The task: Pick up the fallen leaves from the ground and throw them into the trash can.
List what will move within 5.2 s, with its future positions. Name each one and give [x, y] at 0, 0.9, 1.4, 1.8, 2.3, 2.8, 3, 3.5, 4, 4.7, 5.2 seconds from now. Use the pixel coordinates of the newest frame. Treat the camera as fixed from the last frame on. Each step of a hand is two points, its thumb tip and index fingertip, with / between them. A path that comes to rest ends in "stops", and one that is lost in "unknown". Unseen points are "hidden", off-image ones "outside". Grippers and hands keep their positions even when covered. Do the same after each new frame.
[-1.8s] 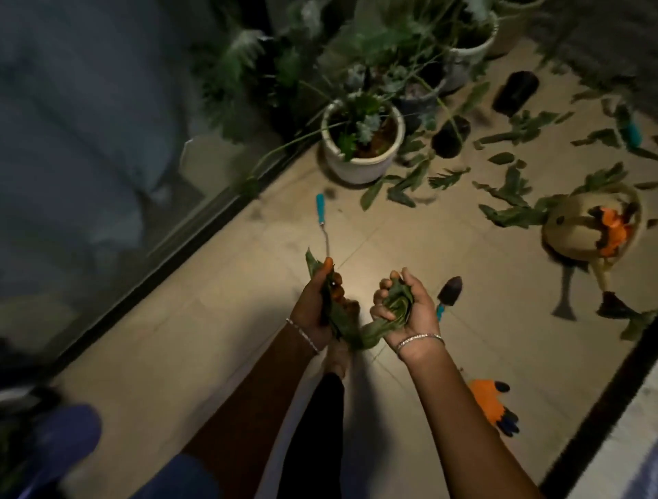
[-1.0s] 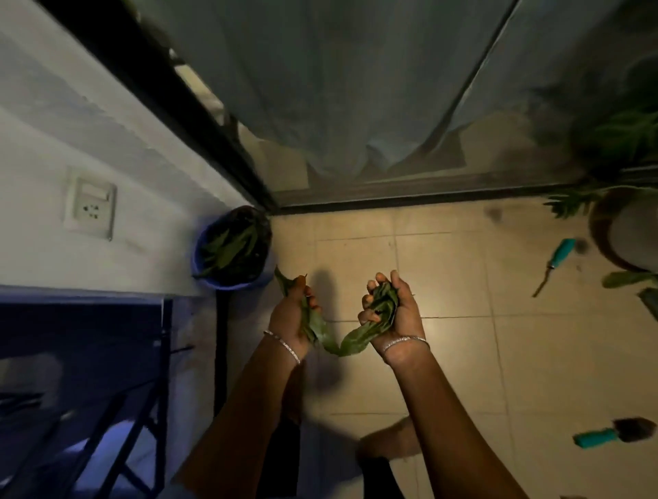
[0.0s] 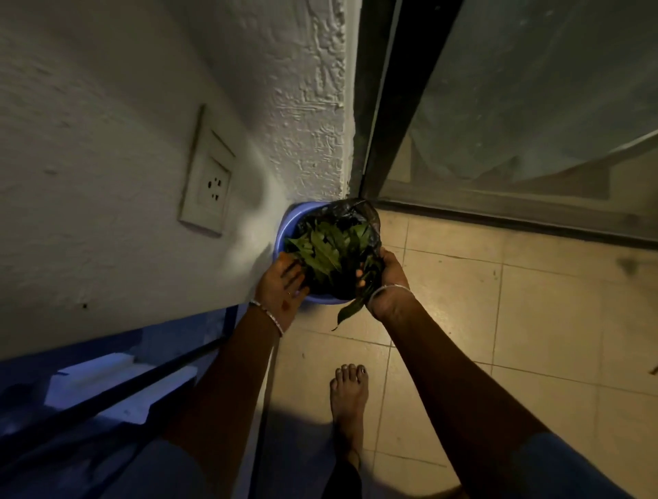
bunch of green leaves: [368, 280] [329, 242] [335, 251] [335, 251] hidden hidden hidden hidden hidden hidden hidden
left hand: [285, 255]/[297, 256] [280, 279]/[293, 272] [299, 295]/[312, 288] [406, 374]/[427, 368] unknown
right hand: [377, 249]/[358, 255] [318, 281]/[325, 252] [357, 293]/[355, 279] [504, 387]/[484, 379] unknown

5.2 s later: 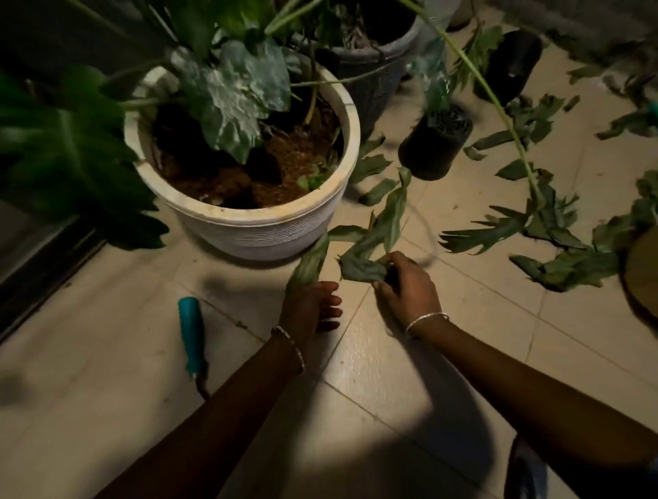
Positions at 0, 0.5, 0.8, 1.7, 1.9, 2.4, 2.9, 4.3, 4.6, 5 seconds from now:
bunch of long green leaves: [362, 269] [343, 326] [301, 324] [299, 306] [280, 312] [281, 318] [269, 319] [299, 307] [319, 308] [326, 303]
left hand: [331, 287]/[338, 289] [343, 288]/[341, 300] [310, 284]/[317, 291] [305, 277]/[318, 290] [282, 277]/[292, 287] [298, 274]/[306, 290] [280, 280]/[286, 296] [318, 272]/[311, 294] [354, 273]/[338, 284] [332, 268]/[335, 289]
right hand: [375, 280]/[380, 264] [328, 340]/[338, 329] [379, 254]/[382, 219] [299, 325]/[311, 312] [344, 289]/[353, 283] [349, 295]/[359, 290] [329, 290]/[321, 263] [361, 278]/[355, 261] [363, 318]/[344, 305] [400, 271]/[397, 257]

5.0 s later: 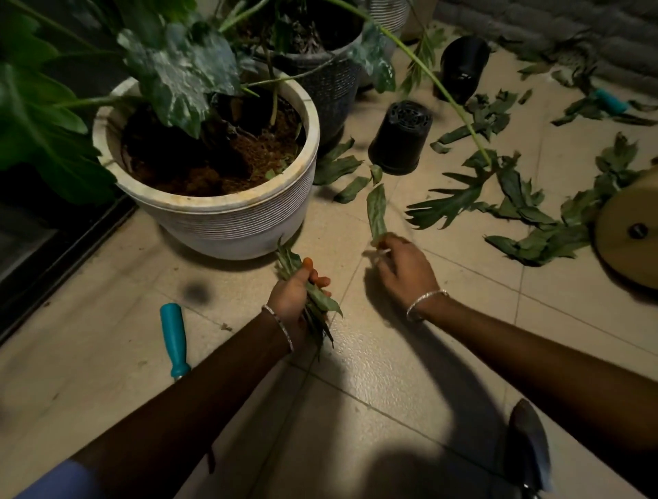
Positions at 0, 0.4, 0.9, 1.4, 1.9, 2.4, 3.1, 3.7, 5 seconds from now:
bunch of long green leaves: [307, 294] [283, 302] [277, 301] [280, 300] [320, 302] [354, 304] [341, 295] hidden hidden
small bunch of green leaves: [377, 216] [378, 207] [361, 193] [333, 217] [368, 275] [398, 306] [403, 320] hidden hidden
left hand: [310, 260]/[314, 279] [290, 263]/[299, 280] [292, 264]/[294, 281] [295, 266]/[297, 281] [338, 269]/[340, 285] [372, 274]/[376, 290] [341, 244]/[363, 263] unknown
right hand: [378, 257]/[373, 245] [371, 225]/[376, 204] [358, 198]/[363, 190] [336, 223]/[338, 210] [372, 282]/[377, 282] [401, 313]/[407, 311] [399, 278]/[392, 283] unknown

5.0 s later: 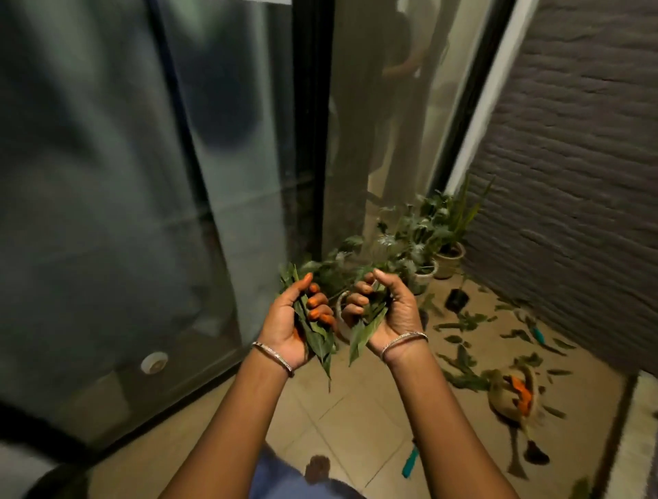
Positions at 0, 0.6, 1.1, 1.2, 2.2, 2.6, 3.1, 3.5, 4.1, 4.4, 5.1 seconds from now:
bunch of long green leaves: [313, 323] outside outside outside outside outside outside outside outside outside hidden
small bunch of green leaves: [368, 319] [155, 432] outside outside outside outside outside outside outside hidden hidden
left hand: [313, 277]/[312, 294] outside outside outside outside outside outside outside [60, 461]/[80, 456] [246, 414]/[259, 415] [452, 358]/[459, 363]
right hand: [370, 274]/[370, 282] [96, 396]/[94, 422] outside outside outside outside outside [9, 490]/[2, 492] [181, 444]/[176, 432] [349, 449]/[340, 437] [571, 422]/[562, 412]

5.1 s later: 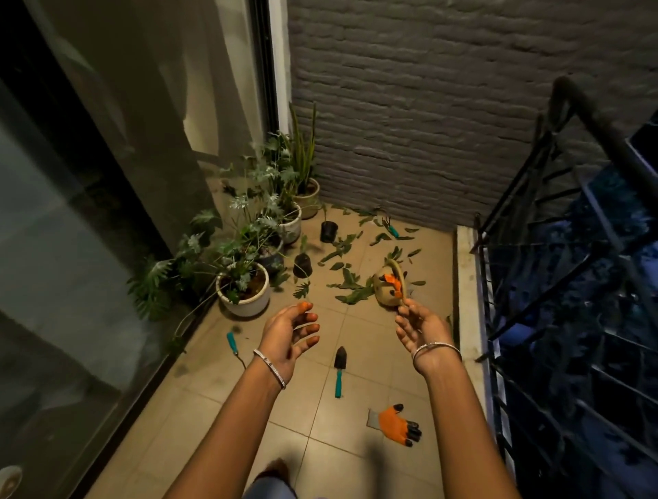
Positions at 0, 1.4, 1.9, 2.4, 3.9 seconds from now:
handful of green leaves: hidden [446, 309] [446, 309] [442, 319] [363, 292]
left hand: [306, 307]/[313, 308] [388, 234]/[393, 236] [393, 263]/[398, 265] [394, 302]/[397, 304] [367, 289]/[371, 288]
right hand: [409, 308]/[402, 303] [440, 273]/[437, 272] [439, 315]/[436, 319] [435, 330]/[439, 328] [395, 282]/[402, 278]

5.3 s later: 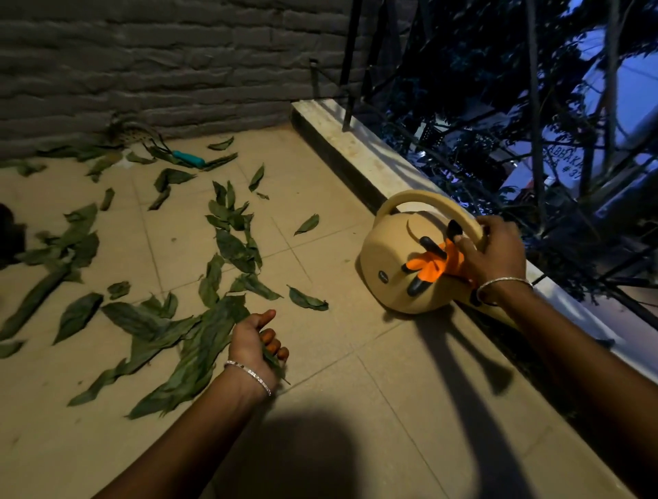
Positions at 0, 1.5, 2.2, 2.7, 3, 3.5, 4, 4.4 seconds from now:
yellow watering can: [417, 258] [370, 273] stops
handful of green leaves: [266, 353] [156, 387] [120, 421] [145, 404] [133, 422] [132, 431] [153, 399] [131, 416]
single green leaf: hidden hidden hidden [210, 321] [210, 321] [210, 321] [210, 321] [246, 355]
left hand: [268, 321]/[279, 316] [181, 363]/[210, 370] [141, 388]/[157, 397] [170, 364]/[190, 370] [118, 381]/[128, 411] [121, 378]/[134, 407] [168, 351]/[186, 365] [130, 377]/[133, 396]
right hand: [461, 236]/[476, 225] [178, 389]/[185, 383] [230, 320]/[216, 311] [168, 401]/[179, 397] [216, 353]/[199, 349] [213, 344]/[204, 341] [163, 388]/[169, 382] [255, 361]/[242, 341]

